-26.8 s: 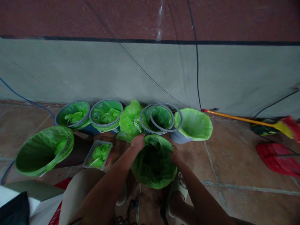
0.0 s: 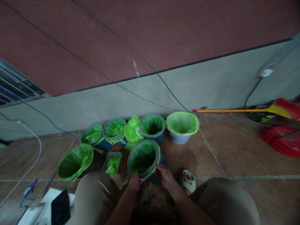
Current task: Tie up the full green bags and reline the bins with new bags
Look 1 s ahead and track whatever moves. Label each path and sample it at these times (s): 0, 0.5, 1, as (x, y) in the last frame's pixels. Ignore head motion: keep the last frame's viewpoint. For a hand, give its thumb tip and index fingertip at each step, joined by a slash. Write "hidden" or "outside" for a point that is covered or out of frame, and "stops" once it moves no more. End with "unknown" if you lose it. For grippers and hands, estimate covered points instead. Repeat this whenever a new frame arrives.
right hand: (155, 165)/(158, 167) (159, 164)/(161, 166) (162, 165)/(164, 165)

